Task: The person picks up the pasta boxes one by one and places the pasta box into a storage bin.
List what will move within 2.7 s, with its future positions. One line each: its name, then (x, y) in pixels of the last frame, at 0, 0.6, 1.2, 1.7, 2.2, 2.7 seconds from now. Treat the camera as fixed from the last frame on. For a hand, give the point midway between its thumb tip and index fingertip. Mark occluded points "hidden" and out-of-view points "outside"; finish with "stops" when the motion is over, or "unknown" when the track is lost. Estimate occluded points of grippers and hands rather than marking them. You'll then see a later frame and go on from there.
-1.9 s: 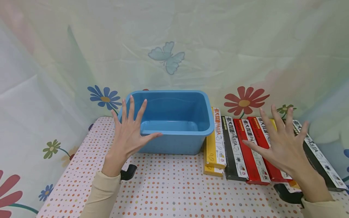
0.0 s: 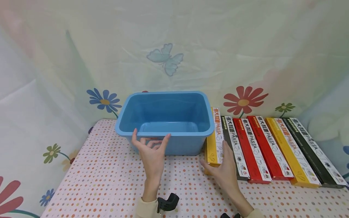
yellow pasta box: (215, 136) (215, 136) (223, 138) (239, 125) (196, 110) (170, 118)
right hand: (221, 149) (223, 151) (235, 154) (260, 148) (226, 122) (198, 119)

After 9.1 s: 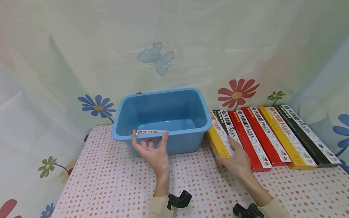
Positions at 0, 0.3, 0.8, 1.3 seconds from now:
yellow pasta box: (219, 135) (232, 128) (231, 115) (188, 104)
right hand: (232, 147) (252, 143) (258, 133) (217, 110)

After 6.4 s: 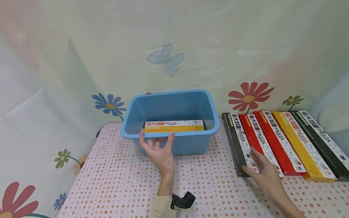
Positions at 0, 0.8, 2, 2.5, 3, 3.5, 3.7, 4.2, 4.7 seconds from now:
black pasta box: (239, 144) (238, 144) (234, 142) (234, 142) (234, 142) (238, 146) (244, 146) (237, 116) (185, 108)
right hand: (255, 156) (260, 153) (248, 161) (246, 161) (248, 161) (255, 163) (264, 163) (270, 136) (214, 114)

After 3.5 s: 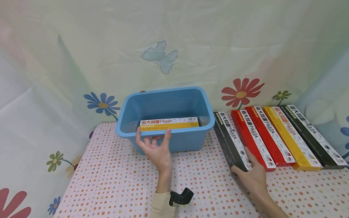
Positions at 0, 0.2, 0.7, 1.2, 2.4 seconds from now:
black pasta box: (232, 141) (238, 141) (231, 113) (180, 106) (166, 121)
right hand: (249, 157) (257, 157) (262, 130) (209, 111) (190, 117)

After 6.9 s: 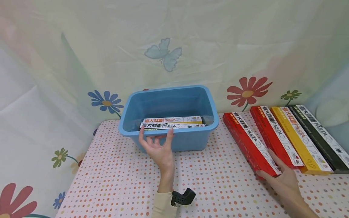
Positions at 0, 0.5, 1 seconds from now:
red pasta box: (251, 144) (256, 123) (210, 97)
right hand: (274, 157) (282, 138) (241, 103)

